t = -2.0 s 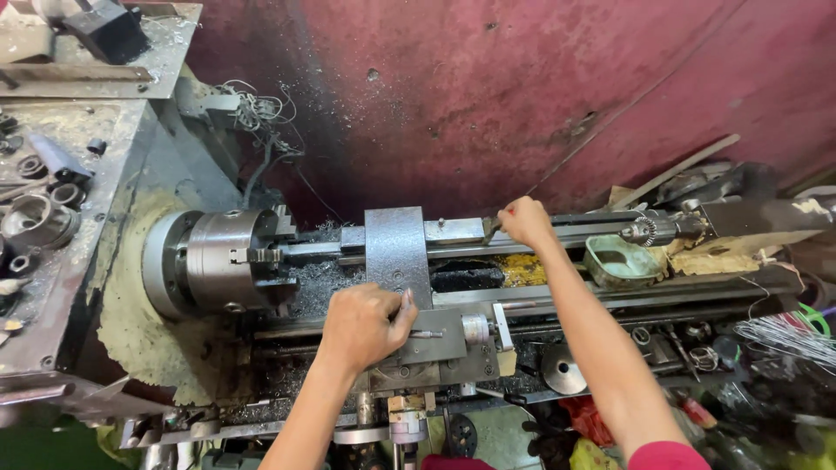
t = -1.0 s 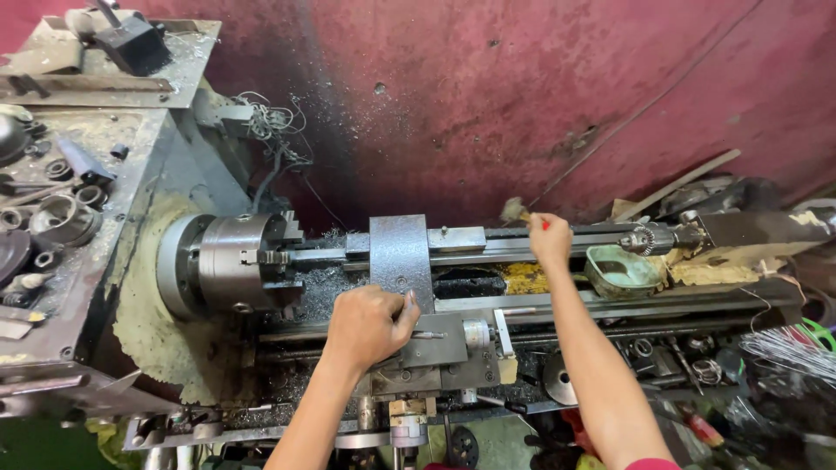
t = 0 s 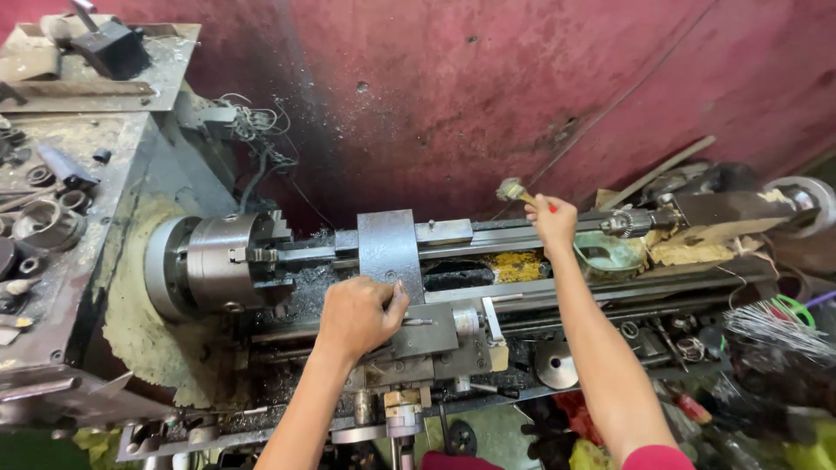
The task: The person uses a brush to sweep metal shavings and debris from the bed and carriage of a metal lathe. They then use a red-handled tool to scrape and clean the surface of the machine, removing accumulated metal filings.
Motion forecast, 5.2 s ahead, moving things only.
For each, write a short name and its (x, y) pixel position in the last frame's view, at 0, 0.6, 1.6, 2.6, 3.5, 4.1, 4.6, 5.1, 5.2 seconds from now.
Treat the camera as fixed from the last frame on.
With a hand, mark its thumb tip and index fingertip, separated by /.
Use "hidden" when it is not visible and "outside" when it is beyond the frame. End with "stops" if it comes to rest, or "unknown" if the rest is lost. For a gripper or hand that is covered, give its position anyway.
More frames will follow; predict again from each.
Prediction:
small brush with red-tipped wooden handle: (525, 197) (489, 226) (510, 213) (493, 225) hidden hidden (487, 227) (546, 211) (539, 211)
right hand: (537, 196)/(533, 199) (494, 218)/(493, 224) (516, 207)/(516, 209) (497, 219)/(501, 223) (508, 223)/(514, 227) (553, 213)/(552, 213) (493, 217)/(492, 221) (548, 212)/(554, 218) (547, 226)/(553, 226)

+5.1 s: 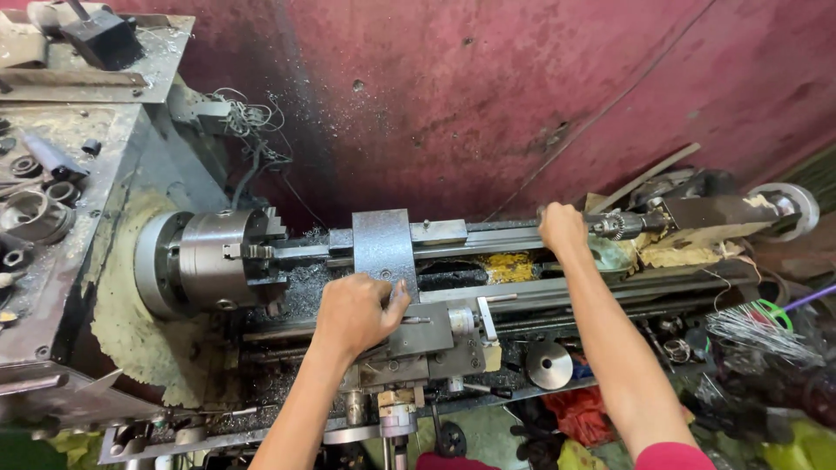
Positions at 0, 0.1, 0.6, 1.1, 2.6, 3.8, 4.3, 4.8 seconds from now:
small brush with red-tipped wooden handle: (542, 213) (535, 212) (503, 210) (520, 223) (511, 220) (456, 225) (456, 219) (471, 216)
right hand: (544, 214)/(550, 220) (543, 228)/(549, 228) (515, 210)/(512, 208) (521, 222)/(531, 224) (519, 226)/(520, 223) (464, 223)/(462, 220) (464, 222)/(462, 216) (477, 217)/(479, 213)

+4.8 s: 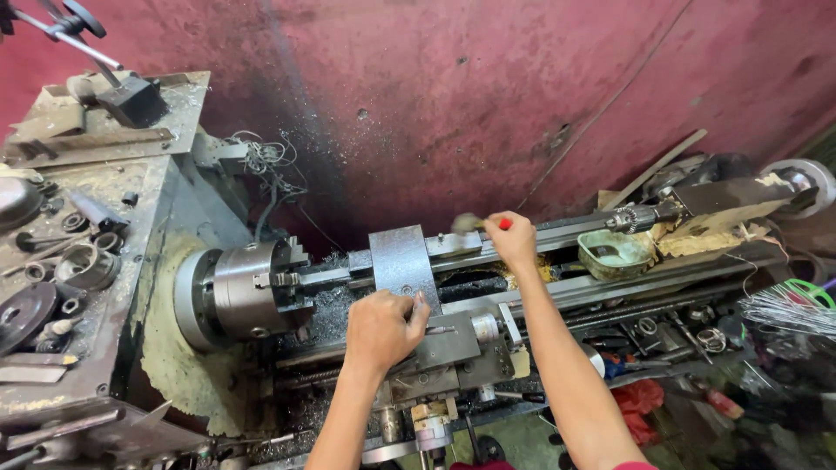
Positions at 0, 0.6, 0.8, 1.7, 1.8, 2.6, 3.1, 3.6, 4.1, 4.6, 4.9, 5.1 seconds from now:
small brush with red-tipped wooden handle: (482, 223) (487, 222) (478, 233) (497, 225) (475, 231) (476, 235) (468, 233) (484, 230) (506, 226) (490, 227) (501, 234) (478, 231)
right hand: (488, 223)/(489, 219) (495, 218)/(493, 221) (494, 225)/(494, 229) (501, 224)/(500, 224) (482, 229)/(481, 232) (483, 230)/(481, 234) (472, 230)/(474, 230) (488, 226)/(487, 240) (513, 224)/(513, 227) (500, 226)/(501, 225) (507, 235)/(506, 237) (489, 233)/(489, 230)

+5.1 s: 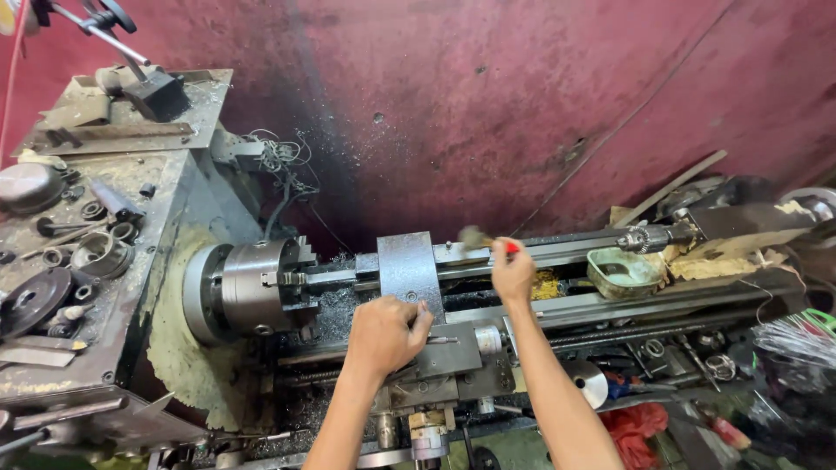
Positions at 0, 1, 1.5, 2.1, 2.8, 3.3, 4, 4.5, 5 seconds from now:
small brush with red-tipped wooden handle: (489, 242) (471, 255) (516, 247) (485, 244) (512, 241) (491, 243) (592, 310) (498, 373) (498, 375)
right hand: (499, 244)/(500, 241) (481, 251)/(481, 248) (515, 248)/(517, 243) (494, 248)/(495, 247) (517, 247)/(520, 243) (500, 248)/(498, 249) (605, 322)/(601, 316) (498, 373)/(495, 364) (498, 375)/(498, 369)

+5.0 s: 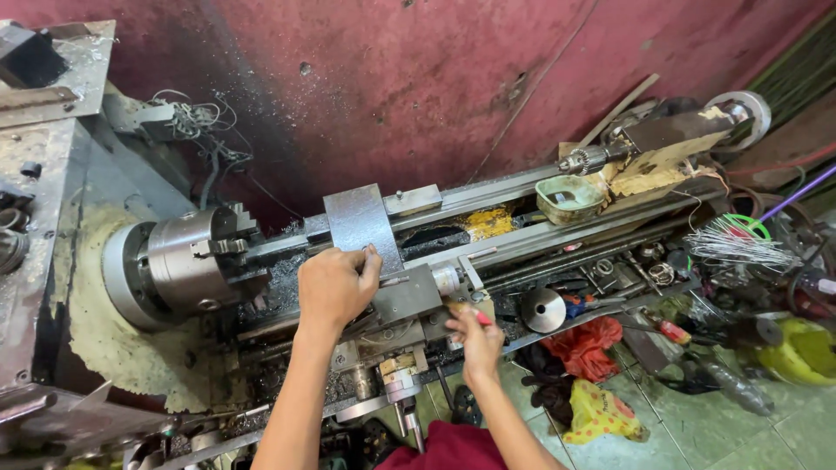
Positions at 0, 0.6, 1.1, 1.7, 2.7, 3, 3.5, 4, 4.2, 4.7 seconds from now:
small brush with red-tipped wooden handle: (461, 311) (504, 298) (508, 300) (462, 326) (494, 312) (474, 322) (483, 328) (497, 326) (512, 315) (502, 320)
left hand: (373, 253)/(364, 281) (371, 253)/(358, 285) (372, 253)/(362, 279) (371, 256)/(353, 296) (373, 254)/(363, 280) stops
right hand: (461, 310)/(460, 306) (504, 305)/(508, 298) (513, 310)/(516, 301) (472, 329)/(469, 321) (503, 319)/(499, 310) (489, 323)/(484, 316) (494, 330)/(490, 323) (511, 332)/(506, 321) (525, 322)/(521, 312) (513, 326)/(510, 319)

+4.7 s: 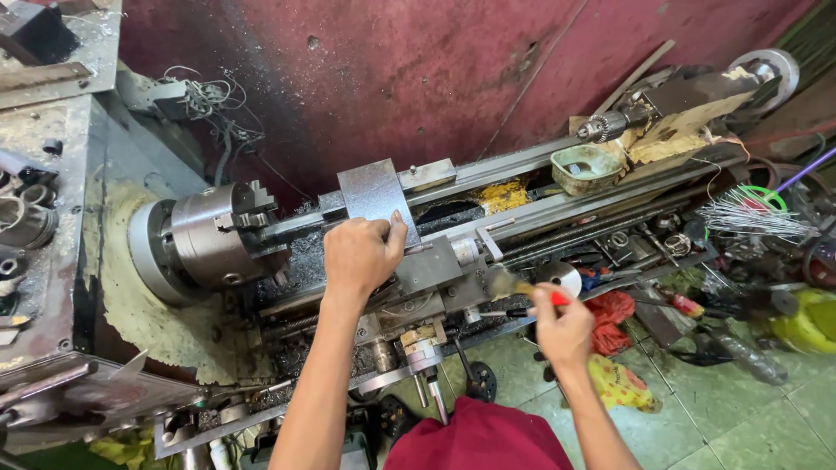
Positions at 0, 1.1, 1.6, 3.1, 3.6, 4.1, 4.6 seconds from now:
small brush with red-tipped wooden handle: (526, 289) (512, 296) (504, 303) (432, 249) (423, 239) (442, 251) (453, 268)
right hand: (538, 293)/(534, 287) (518, 297)/(515, 295) (515, 304)/(512, 301) (429, 253)/(426, 251) (430, 242)/(424, 240) (445, 250)/(440, 249) (463, 268)/(454, 263)

